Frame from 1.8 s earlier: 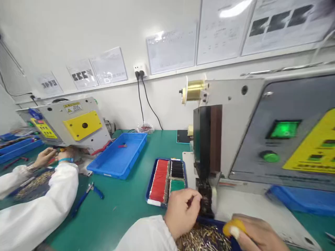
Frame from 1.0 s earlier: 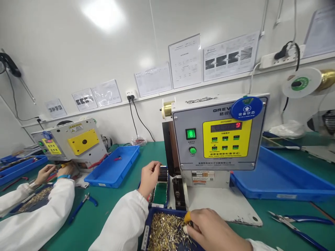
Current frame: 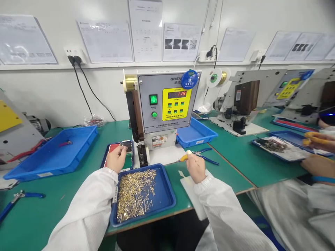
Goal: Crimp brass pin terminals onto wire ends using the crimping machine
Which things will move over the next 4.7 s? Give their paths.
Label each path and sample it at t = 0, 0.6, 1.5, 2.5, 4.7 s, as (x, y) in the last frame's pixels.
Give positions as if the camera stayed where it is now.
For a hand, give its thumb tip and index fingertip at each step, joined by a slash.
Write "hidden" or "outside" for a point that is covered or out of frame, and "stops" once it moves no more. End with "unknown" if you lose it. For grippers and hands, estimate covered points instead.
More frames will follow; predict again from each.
left hand: (125, 148)/(126, 148) (123, 154)/(123, 153) (122, 154)/(122, 154) (123, 154)/(124, 155) (110, 156)/(113, 156)
right hand: (187, 151)/(190, 167) (184, 158)/(183, 170) (191, 173)/(200, 186) (189, 173)/(200, 186) (149, 180)/(150, 182)

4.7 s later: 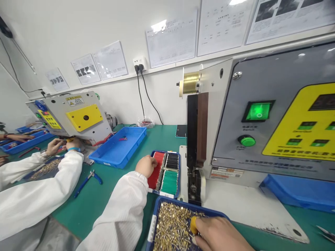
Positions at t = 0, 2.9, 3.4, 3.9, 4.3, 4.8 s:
left hand: (154, 165)/(156, 166) (155, 162)/(157, 165) (168, 166)/(170, 169) (170, 170)/(172, 174) (171, 166)/(174, 168) (172, 170)/(173, 173)

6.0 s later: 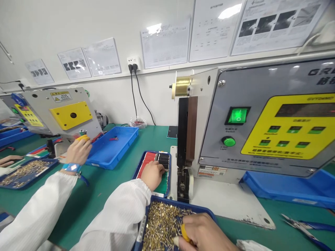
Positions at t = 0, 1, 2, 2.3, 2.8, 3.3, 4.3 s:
thin short wire: hidden hidden hidden (170, 165) (177, 167) stops
left hand: (163, 170)/(164, 173) (162, 165)/(164, 169) (162, 163)/(163, 166) (167, 164)/(170, 166) (170, 167)/(177, 168) stops
right hand: (181, 239)/(195, 246) (175, 217)/(192, 223) (188, 174)/(188, 177) (187, 171)/(189, 176) stops

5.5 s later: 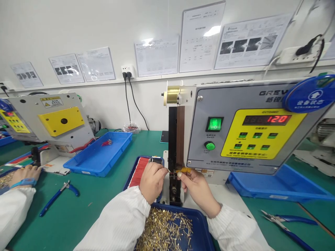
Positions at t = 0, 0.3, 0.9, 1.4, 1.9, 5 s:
thin short wire: (170, 172) (169, 172) (169, 172) (170, 171) (170, 172) (192, 190)
left hand: (164, 172)/(169, 172) (163, 172)/(168, 172) (164, 172)/(169, 172) (164, 172)/(168, 171) (164, 172)/(168, 172) (139, 168)/(142, 166)
right hand: (178, 172)/(180, 176) (178, 172)/(180, 176) (178, 172)/(181, 177) (178, 171)/(180, 176) (178, 172)/(180, 178) (183, 239)/(187, 242)

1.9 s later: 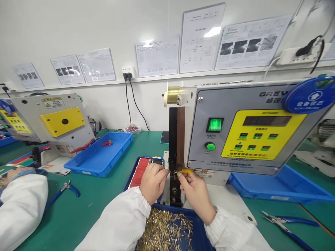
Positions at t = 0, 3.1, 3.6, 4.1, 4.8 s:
thin short wire: (171, 172) (192, 190) stops
left hand: (165, 173)/(169, 173) (139, 168)/(143, 166) (139, 175)/(141, 174) (139, 171)/(142, 173) (140, 168)/(142, 171)
right hand: (178, 172)/(180, 178) (184, 240)/(188, 243) unknown

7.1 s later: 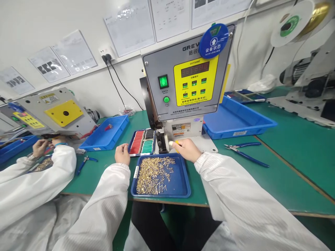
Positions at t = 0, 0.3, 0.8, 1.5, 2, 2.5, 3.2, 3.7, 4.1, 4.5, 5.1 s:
left hand: (125, 145)/(127, 145) (126, 146)/(127, 146) (144, 130)/(146, 131) (144, 137)/(147, 140) (144, 141)/(148, 143) (147, 138)/(148, 142) (147, 134)/(149, 136) unknown
right hand: (170, 142)/(183, 150) (173, 138)/(185, 148) (174, 135)/(182, 146) (174, 135)/(183, 147) (155, 139)/(163, 145) (158, 132)/(159, 132) (156, 128)/(160, 132) stops

